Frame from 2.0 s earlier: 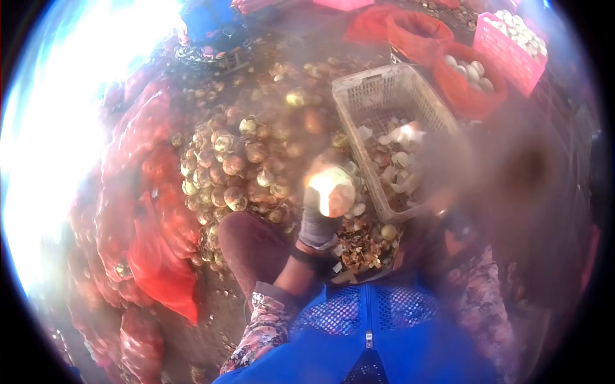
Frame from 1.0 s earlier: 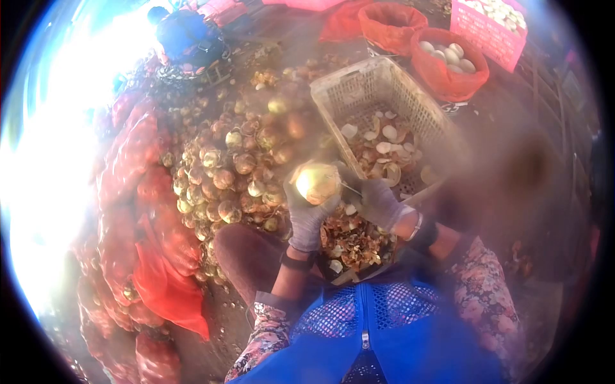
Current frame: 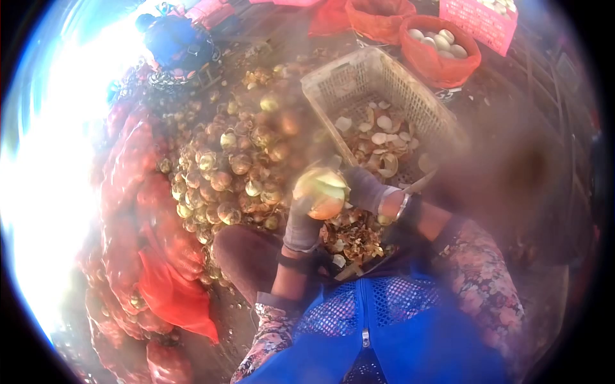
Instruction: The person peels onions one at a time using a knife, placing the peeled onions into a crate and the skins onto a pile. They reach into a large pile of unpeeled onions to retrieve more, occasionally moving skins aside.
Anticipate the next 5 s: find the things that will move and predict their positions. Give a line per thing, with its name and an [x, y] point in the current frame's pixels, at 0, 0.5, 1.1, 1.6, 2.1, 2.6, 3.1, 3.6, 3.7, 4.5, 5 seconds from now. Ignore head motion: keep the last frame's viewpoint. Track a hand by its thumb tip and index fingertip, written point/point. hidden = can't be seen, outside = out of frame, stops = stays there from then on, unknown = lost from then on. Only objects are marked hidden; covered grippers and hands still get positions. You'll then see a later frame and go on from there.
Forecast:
pale yellow-green onion: [321, 193] [321, 206] [335, 188] [324, 183] [320, 181] [326, 184] [319, 180] [321, 184] [321, 185] [329, 190] [336, 193]
small peeling knife: hidden hidden [379, 130] [335, 193] [341, 180] [347, 168] [350, 166] [344, 172] [344, 171] [352, 159] [359, 153]
left hand: [306, 192]/[326, 167] [310, 218]/[329, 165] [344, 196]/[331, 173] [337, 191]/[311, 173] [335, 189]/[307, 171] [340, 190]/[315, 171] [341, 188]/[308, 165] [335, 191]/[315, 169] [335, 190]/[314, 169] [337, 194]/[327, 172] [354, 204]/[335, 176]
right hand: [333, 191]/[313, 171] [340, 198]/[326, 180] [353, 162]/[347, 150] [344, 189]/[330, 163] [339, 181]/[328, 154] [335, 184]/[326, 159] [342, 179]/[328, 155] [336, 187]/[323, 165] [334, 187]/[322, 166] [333, 184]/[322, 158] [351, 191]/[346, 190]

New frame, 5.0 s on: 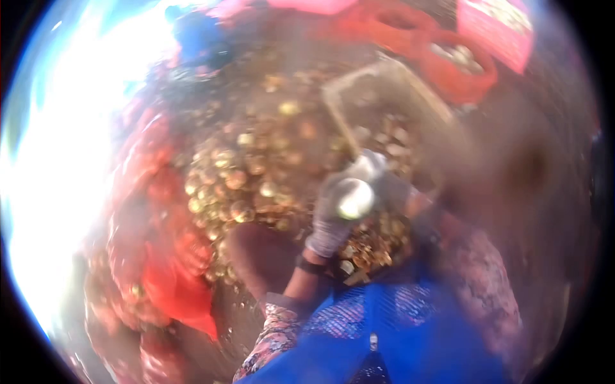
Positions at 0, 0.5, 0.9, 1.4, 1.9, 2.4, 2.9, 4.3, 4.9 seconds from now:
pale yellow-green onion: [354, 198] [354, 186] [350, 192] [297, 182] [357, 187] [479, 45] stops
orange-brown onion: hidden hidden hidden hidden hidden hidden hidden [317, 158] [300, 179]
small peeling knife: [378, 160] hidden hidden hidden hidden hidden hidden [357, 163] [340, 180]
left hand: [370, 209]/[355, 180] [358, 198]/[333, 174] [354, 200]/[335, 181] [278, 185]/[304, 166] [355, 199]/[342, 168] [279, 175]/[282, 170] [268, 190]/[264, 190] [336, 180]/[323, 138] [324, 190]/[289, 156]
right hand: [368, 198]/[363, 195] [357, 182]/[354, 173] [354, 188]/[359, 177] [383, 168]/[372, 162] [375, 158]/[359, 175] [428, 120]/[409, 124] [358, 170]/[352, 187] [350, 176]/[342, 142] [345, 199]/[328, 166]

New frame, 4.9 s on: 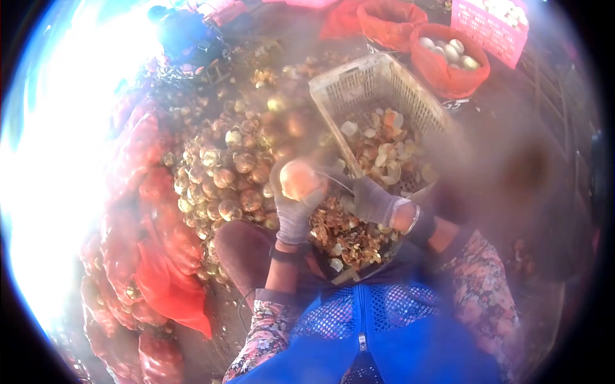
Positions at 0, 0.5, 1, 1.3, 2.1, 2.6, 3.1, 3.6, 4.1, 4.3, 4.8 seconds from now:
orange-brown onion: [300, 180] [317, 191] [318, 198] [313, 211] [321, 186] [292, 195] [313, 184] [319, 192] [325, 196] [326, 199] [318, 204]
small peeling knife: [334, 180] [338, 177] [342, 173] [344, 171] [370, 147] [358, 167] [346, 185] [339, 188] hidden hidden hidden
left hand: [323, 190]/[289, 158] [315, 191]/[326, 182] [307, 198]/[330, 179] [293, 212]/[335, 185] [319, 196]/[319, 173] [271, 196]/[291, 169] [334, 196]/[305, 163] [318, 192]/[308, 173] [330, 197]/[313, 177] [320, 200]/[326, 177] [289, 204]/[326, 177]
right hand: [339, 198]/[324, 168] [345, 192]/[327, 174] [345, 180]/[332, 164] [344, 202]/[327, 184] [351, 166]/[353, 178] [360, 187]/[346, 178] [340, 191]/[333, 171] [335, 195]/[331, 172] [333, 202]/[323, 178] [339, 189]/[328, 166] [350, 207]/[343, 199]

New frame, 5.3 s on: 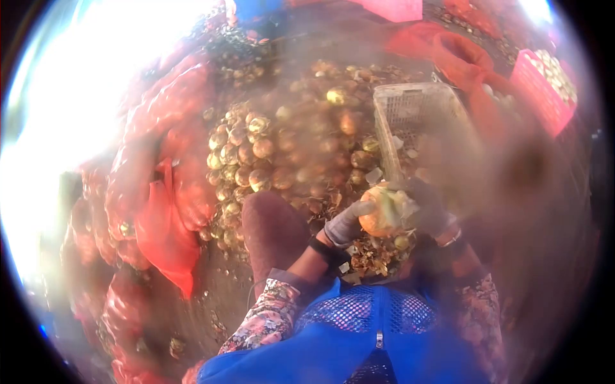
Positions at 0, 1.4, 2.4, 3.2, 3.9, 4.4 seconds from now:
orange-brown onion: [383, 211] [381, 199] [372, 190] [376, 186] [378, 186] [377, 191]
small peeling knife: hidden hidden [397, 197] [408, 182] [434, 166] [457, 147]
left hand: [370, 205]/[395, 189] [389, 213]/[383, 177] [384, 199]/[367, 169] [386, 200]/[371, 167] [370, 186]/[382, 173] [382, 190]/[388, 182]
right hand: [397, 201]/[391, 187] [395, 201]/[391, 176] [389, 195]/[386, 170] [398, 196]/[392, 176] [423, 168]/[420, 164] [437, 160]/[438, 147]

